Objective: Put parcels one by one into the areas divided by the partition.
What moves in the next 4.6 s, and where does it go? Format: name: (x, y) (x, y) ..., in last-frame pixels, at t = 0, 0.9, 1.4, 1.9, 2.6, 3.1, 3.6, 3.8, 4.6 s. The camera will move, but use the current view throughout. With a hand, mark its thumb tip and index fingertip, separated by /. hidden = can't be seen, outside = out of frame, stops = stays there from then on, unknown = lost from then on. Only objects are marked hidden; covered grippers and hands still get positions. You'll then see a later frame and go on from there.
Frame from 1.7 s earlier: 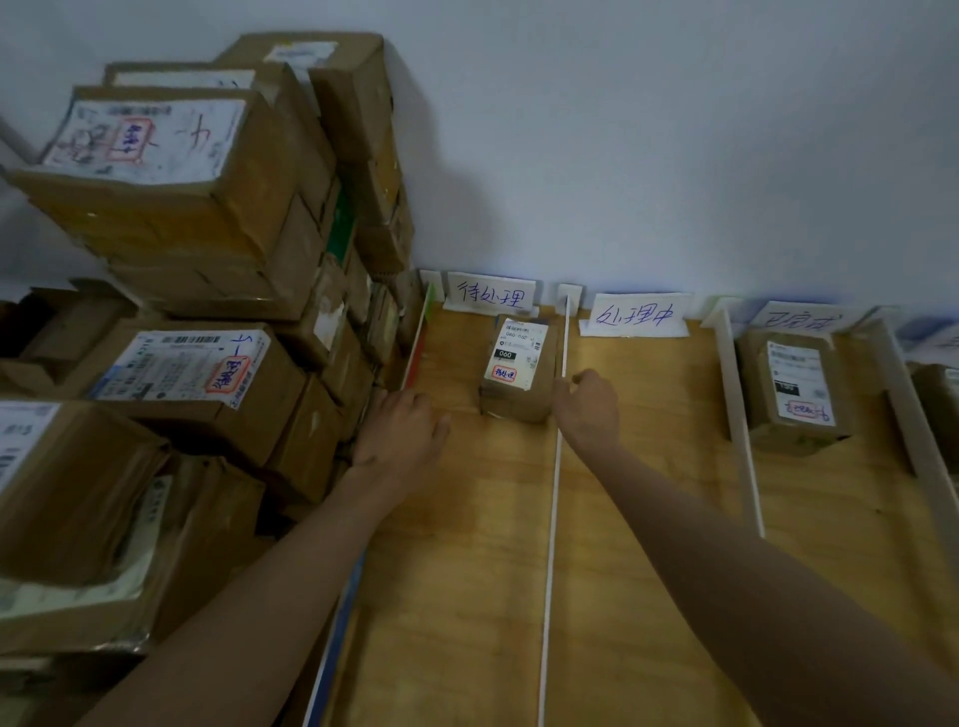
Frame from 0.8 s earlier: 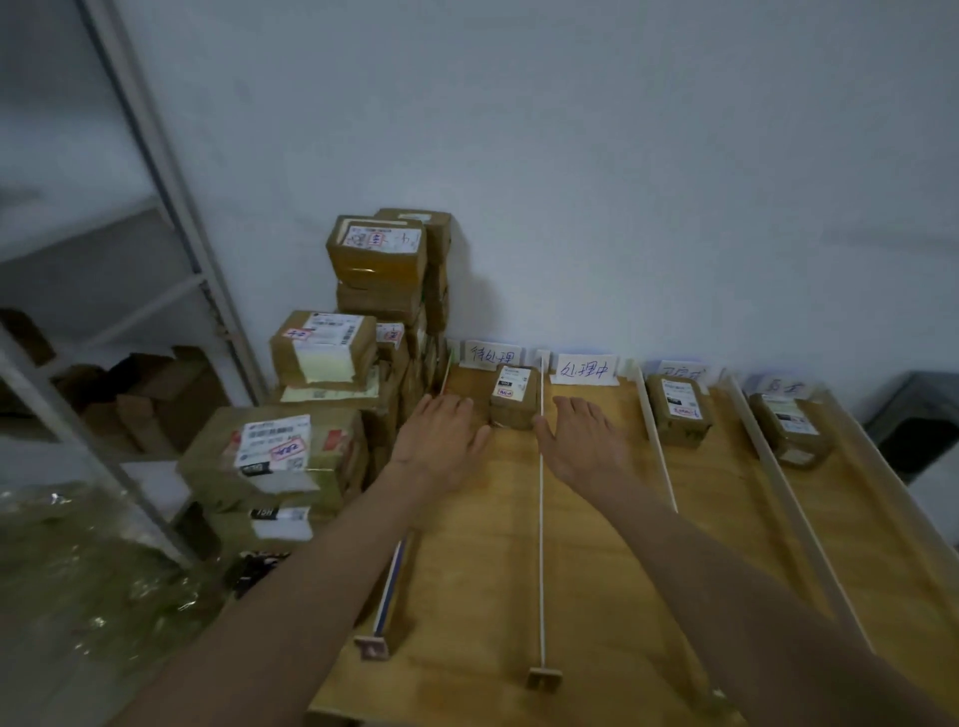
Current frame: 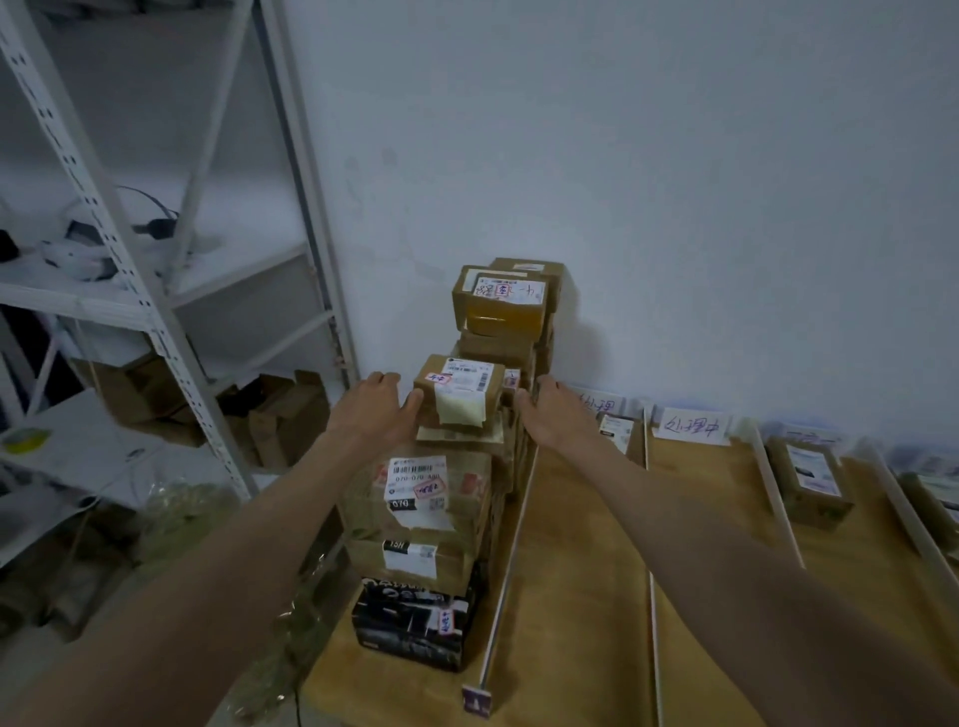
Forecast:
small cardboard parcel with white barcode label: (458, 390) (488, 380) (646, 478) (958, 696) outside outside outside outside outside
left hand: (419, 385)/(396, 374) (455, 347)/(452, 347) (560, 455)/(545, 450) (795, 616)/(755, 558) outside outside outside outside outside
right hand: (519, 385)/(533, 390) (508, 369)/(521, 377) (667, 481)/(692, 502) outside outside outside outside outside outside

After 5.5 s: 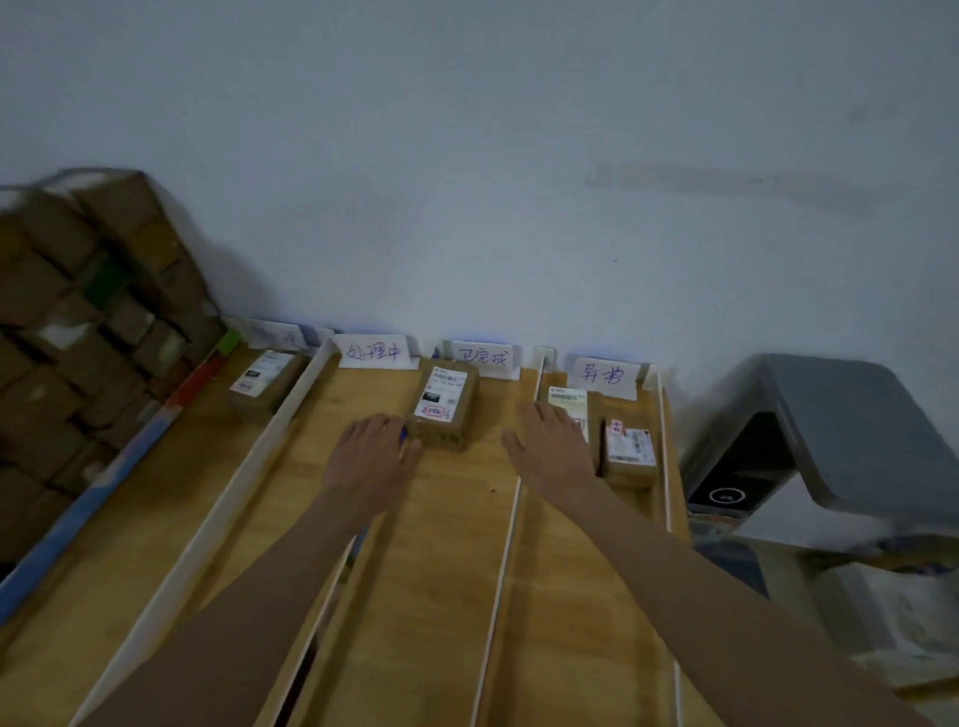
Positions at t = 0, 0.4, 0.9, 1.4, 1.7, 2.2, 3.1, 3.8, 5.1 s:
taped cardboard parcel with red markings: outside outside outside outside outside outside outside (43, 610) (375, 489)
left hand: (414, 437)/(402, 423) (74, 549)/(70, 515) outside outside outside outside outside outside (225, 471)/(238, 449)
right hand: (507, 424)/(522, 406) (223, 502)/(261, 456) outside outside outside outside outside outside (346, 511)/(361, 528)

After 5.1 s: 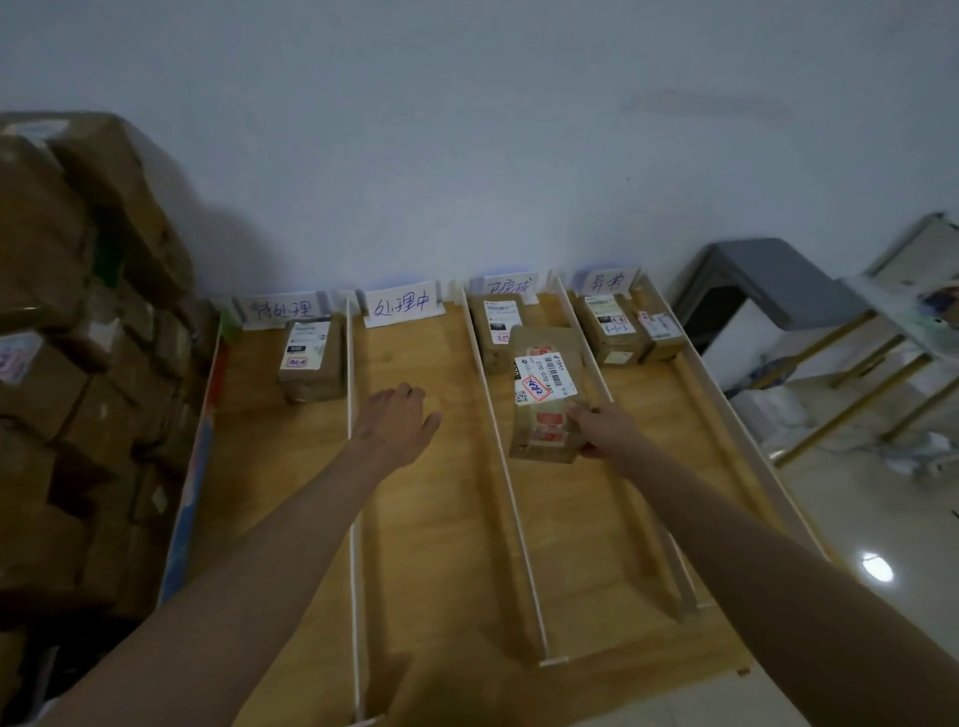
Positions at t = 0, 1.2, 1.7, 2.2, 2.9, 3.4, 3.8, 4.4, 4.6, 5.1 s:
taped cardboard parcel with red markings: (547, 393) (554, 330) stops
cardboard parcel with pale yellow label: outside outside outside outside outside outside outside outside outside (26, 664)
left hand: (439, 408)/(419, 393) (507, 346)/(487, 343) (493, 350)/(472, 344) (407, 365)/(379, 371) outside outside outside outside outside outside
right hand: (567, 404)/(569, 419) (574, 320)/(585, 337) (579, 321)/(585, 330) (487, 338)/(490, 325) (160, 524)/(199, 486) outside/(42, 450) outside outside outside (70, 557)/(139, 512)

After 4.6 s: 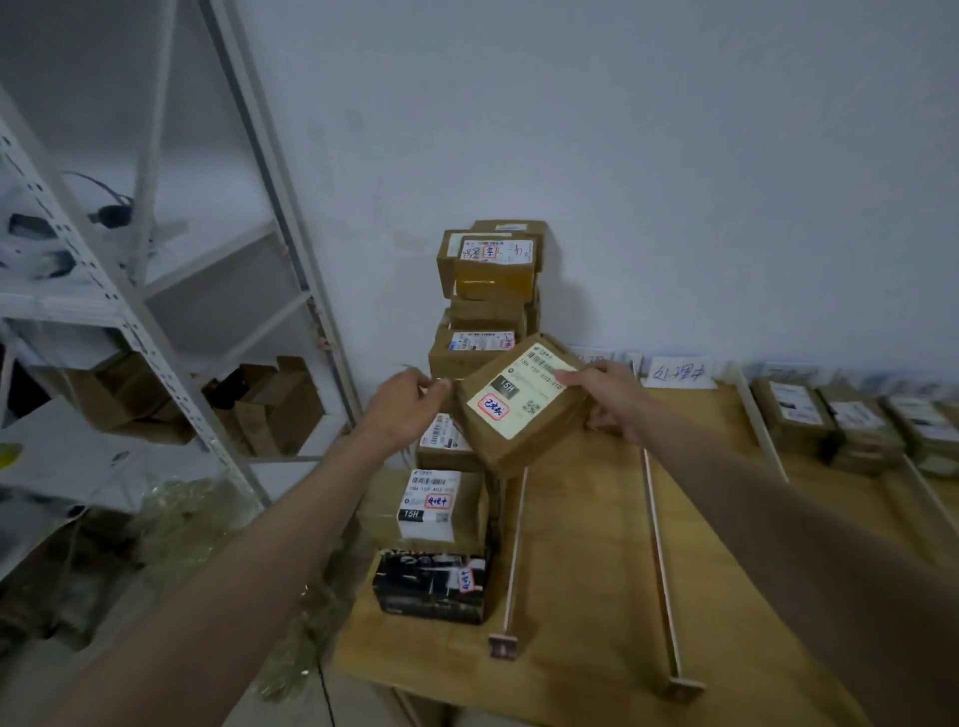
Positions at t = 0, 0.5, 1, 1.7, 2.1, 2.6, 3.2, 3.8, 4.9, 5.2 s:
cardboard parcel with pale yellow label: (521, 403) (608, 472) (634, 509) (800, 505) (879, 506) (898, 501) (890, 495) stops
left hand: (448, 375)/(436, 390) (594, 462)/(570, 482) (625, 494)/(593, 517) (803, 495)/(772, 523) (878, 491)/(851, 519) (899, 487)/(874, 507) (895, 491)/(875, 513) (856, 440)/(815, 434) (535, 407)/(504, 401) (462, 359)/(436, 359)
right hand: (555, 372)/(572, 370) (644, 424)/(656, 418) (730, 474)/(741, 471) (946, 519)/(950, 506) outside outside outside outside (646, 396)/(648, 385) (564, 360)/(572, 353)

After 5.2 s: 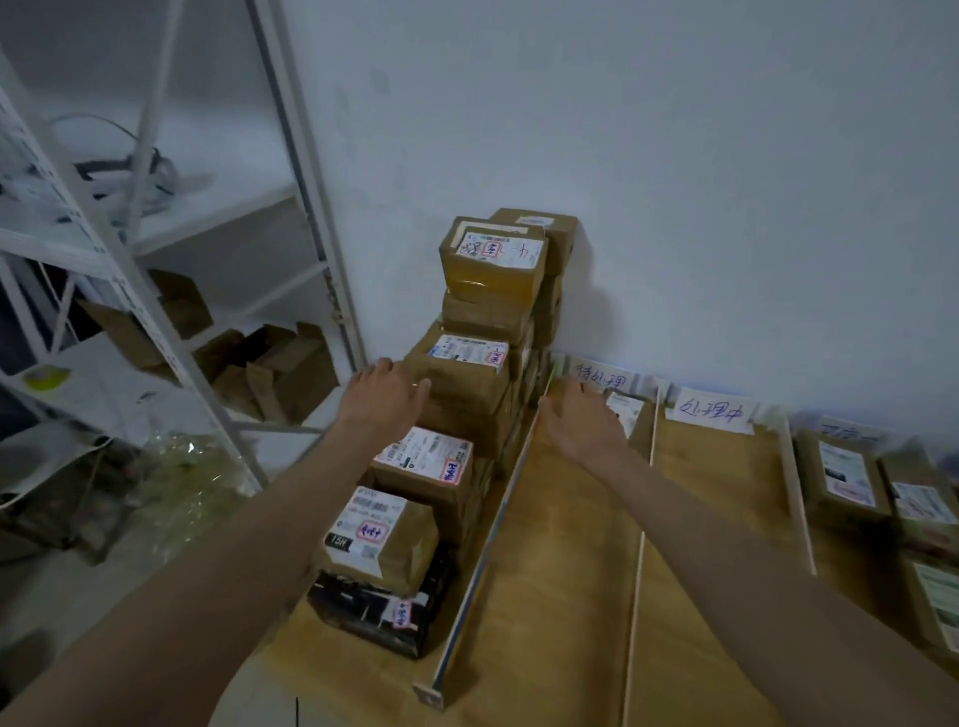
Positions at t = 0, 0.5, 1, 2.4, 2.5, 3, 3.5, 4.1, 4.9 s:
cardboard parcel with blue-and-white label: (462, 367) (465, 363) (463, 369) (675, 549) (663, 545) (615, 459) (575, 403) (575, 416) (574, 413)
left hand: (426, 376)/(403, 368) (430, 343)/(414, 358) (426, 338)/(422, 339) (591, 524)/(564, 515) (606, 525)/(575, 523) (607, 450)/(596, 455) (568, 401)/(560, 409) (572, 413)/(555, 405) (591, 429)/(579, 406)
right hand: (545, 394)/(561, 386) (494, 357)/(501, 364) (500, 357)/(509, 370) (704, 559)/(700, 578) (692, 556)/(688, 575) (640, 456)/(639, 478) (678, 440)/(697, 441) (697, 461)/(710, 461) (697, 465)/(713, 461)

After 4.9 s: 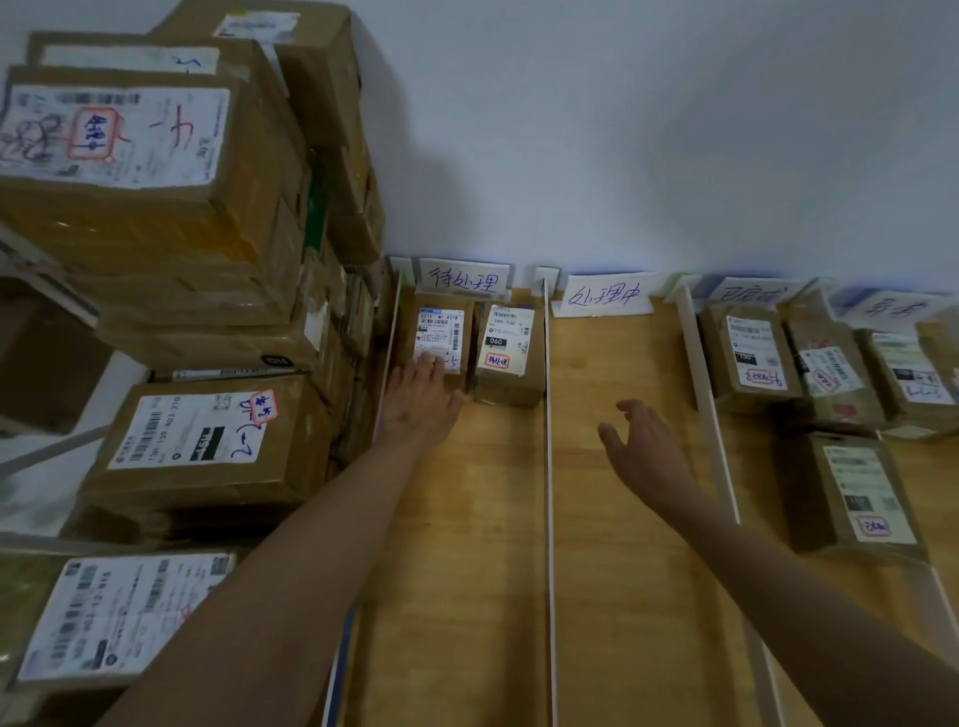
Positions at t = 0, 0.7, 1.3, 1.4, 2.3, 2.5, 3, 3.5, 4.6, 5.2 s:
yellow-taped parcel with red handwriting on label: (135, 172) (135, 172) (135, 172) (135, 172) (127, 127) (131, 124) (323, 347) (435, 517) (678, 573) (664, 411)
left hand: (459, 387)/(438, 351) (400, 574)/(359, 502) outside outside outside outside (57, 307)/(136, 308) (367, 546)/(370, 523) (687, 574)/(646, 599) (662, 396)/(645, 429)
right hand: (603, 421)/(621, 402) (633, 582)/(655, 512) (376, 496)/(427, 414) (303, 420)/(369, 352) (169, 121)/(231, 115) (161, 118)/(240, 108) (364, 300)/(375, 244) (515, 501)/(496, 442) outside (853, 459)/(855, 428)

